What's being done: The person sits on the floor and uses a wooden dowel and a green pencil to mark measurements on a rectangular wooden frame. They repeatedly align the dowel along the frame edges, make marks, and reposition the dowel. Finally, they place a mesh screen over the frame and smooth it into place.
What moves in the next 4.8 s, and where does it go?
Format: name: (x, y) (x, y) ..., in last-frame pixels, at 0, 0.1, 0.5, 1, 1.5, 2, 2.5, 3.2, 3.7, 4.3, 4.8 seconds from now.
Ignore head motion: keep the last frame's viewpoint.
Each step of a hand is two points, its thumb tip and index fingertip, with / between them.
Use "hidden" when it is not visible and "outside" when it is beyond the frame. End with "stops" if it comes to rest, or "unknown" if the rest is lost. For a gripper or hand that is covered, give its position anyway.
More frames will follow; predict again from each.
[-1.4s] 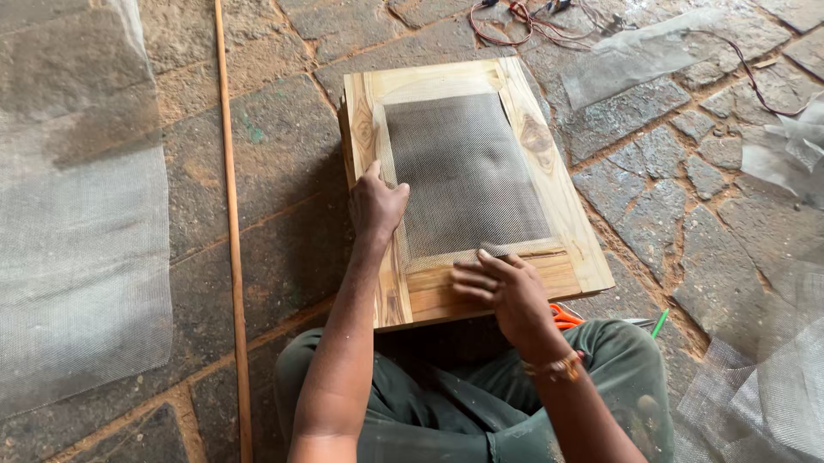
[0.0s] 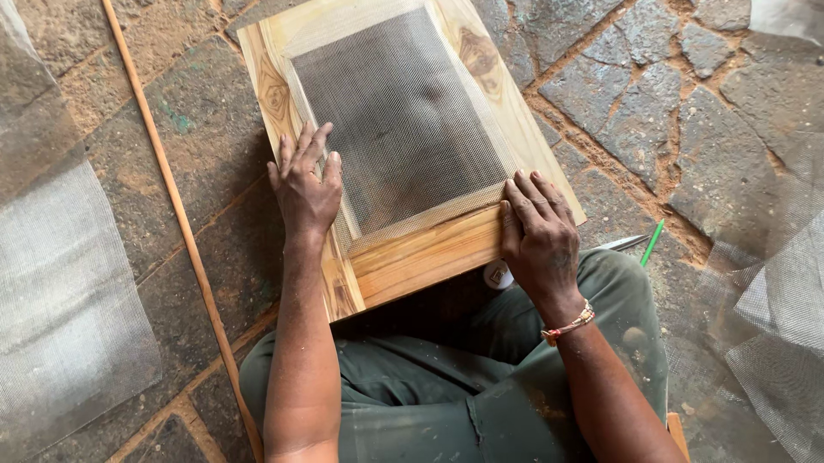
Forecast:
left hand: (337, 156)/(328, 125) (350, 156)/(343, 129) (377, 205)/(342, 137) (370, 206)/(329, 134) (463, 220)/(467, 200) (456, 214)/(458, 199) (446, 229)/(467, 203) (443, 233)/(463, 202) (452, 229)/(465, 201) (486, 228)/(485, 191) (486, 223)/(488, 194)
right hand: (505, 204)/(509, 182) (506, 204)/(509, 184) (505, 202)/(509, 182) (507, 203)/(510, 181) (503, 207)/(509, 184) (502, 213)/(508, 183) (501, 218)/(506, 185) (502, 225)/(507, 192) (500, 228)/(506, 197) (487, 141)/(485, 99) (402, 55)/(408, 17)

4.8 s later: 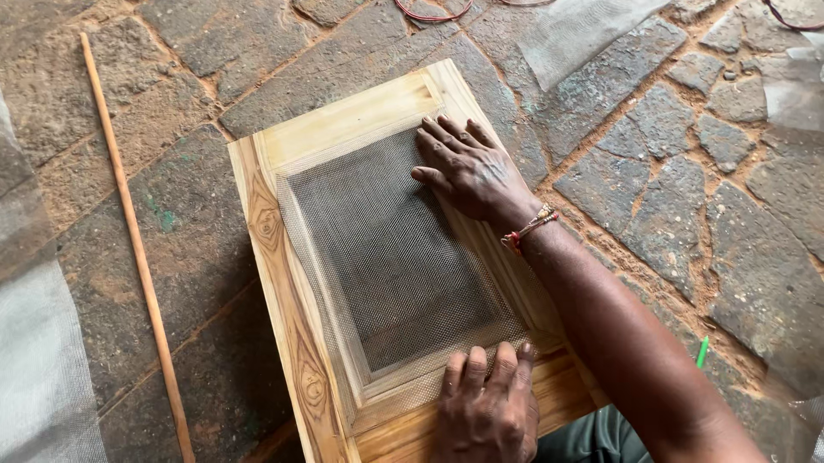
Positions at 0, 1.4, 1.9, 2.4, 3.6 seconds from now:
left hand: (523, 385)/(522, 345) (530, 387)/(521, 351) (528, 390)/(518, 359) (530, 389)/(521, 358) (563, 374)/(546, 341)

